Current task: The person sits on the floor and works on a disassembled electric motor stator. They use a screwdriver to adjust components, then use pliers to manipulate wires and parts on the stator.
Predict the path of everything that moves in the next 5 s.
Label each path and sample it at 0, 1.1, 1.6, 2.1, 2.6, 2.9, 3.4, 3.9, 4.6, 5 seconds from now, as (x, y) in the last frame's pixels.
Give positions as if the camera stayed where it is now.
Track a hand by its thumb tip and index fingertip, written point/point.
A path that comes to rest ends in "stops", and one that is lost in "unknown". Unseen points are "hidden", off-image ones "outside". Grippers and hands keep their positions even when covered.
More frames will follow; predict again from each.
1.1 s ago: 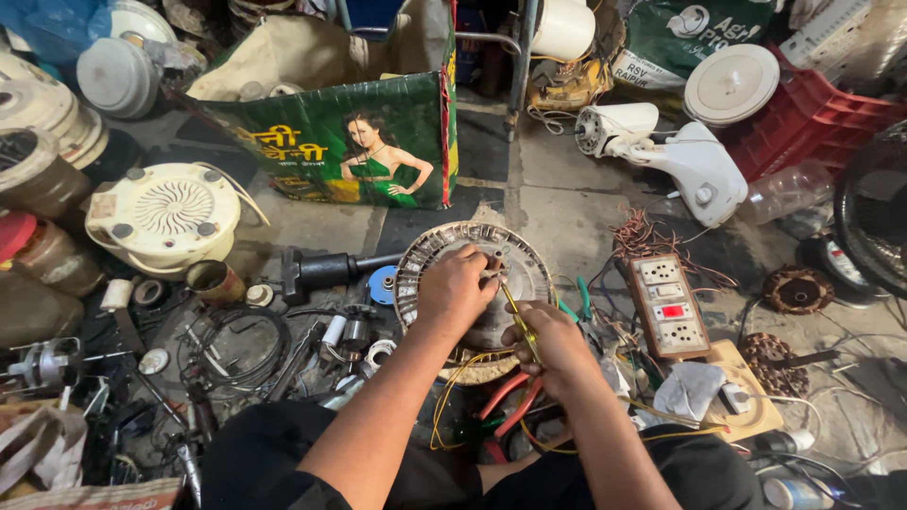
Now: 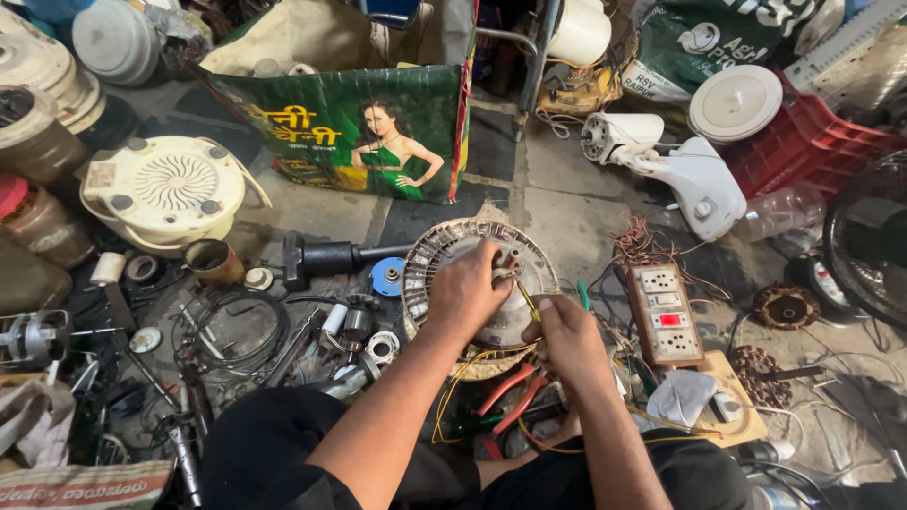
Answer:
yellow-handled screwdriver: (531, 306) (541, 284) (529, 320) (527, 311) (529, 307) (525, 306) (529, 303) (545, 309) (530, 306) (543, 307)
left hand: (513, 285)/(495, 253) (497, 282)/(510, 257) stops
right hand: (540, 307)/(530, 306) (518, 286)/(517, 291) (527, 333)/(527, 313) (526, 326)/(523, 312) (544, 308)/(528, 305) (540, 309)/(524, 306) (533, 306)/(525, 306) (536, 312)/(537, 295) (533, 317)/(529, 303) (540, 314)/(541, 299)

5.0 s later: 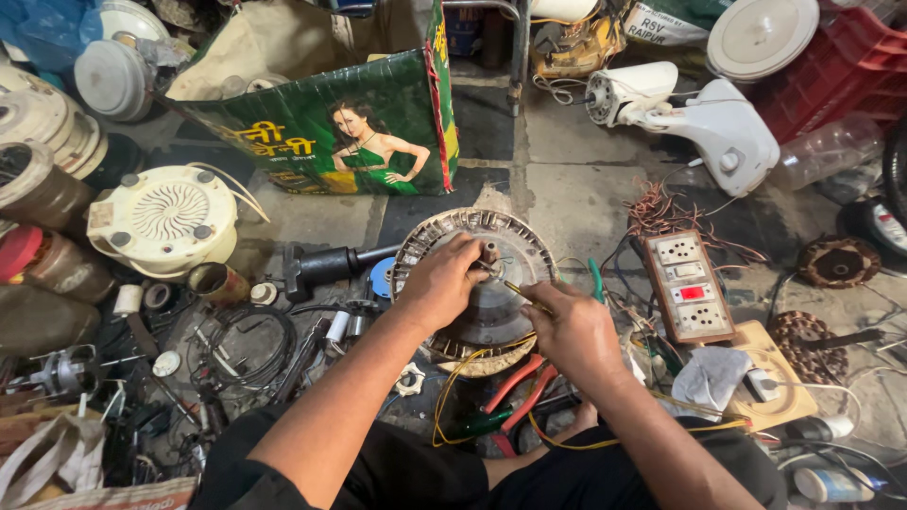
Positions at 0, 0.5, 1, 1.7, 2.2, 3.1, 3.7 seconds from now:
yellow-handled screwdriver: (531, 300) (525, 299) (527, 297) (529, 282) (539, 256) (513, 249) (509, 312)
left hand: (485, 274)/(482, 246) (486, 274)/(481, 246) (482, 273)/(478, 249) (475, 271)/(479, 249) (480, 276)/(484, 250) (464, 266)/(476, 241) (457, 258)/(473, 235)
right hand: (528, 308)/(529, 292) (534, 290)/(536, 295) (522, 305)/(530, 290) (503, 267)/(507, 277) (525, 269)/(535, 264) (495, 254)/(502, 247) (506, 319)/(510, 300)

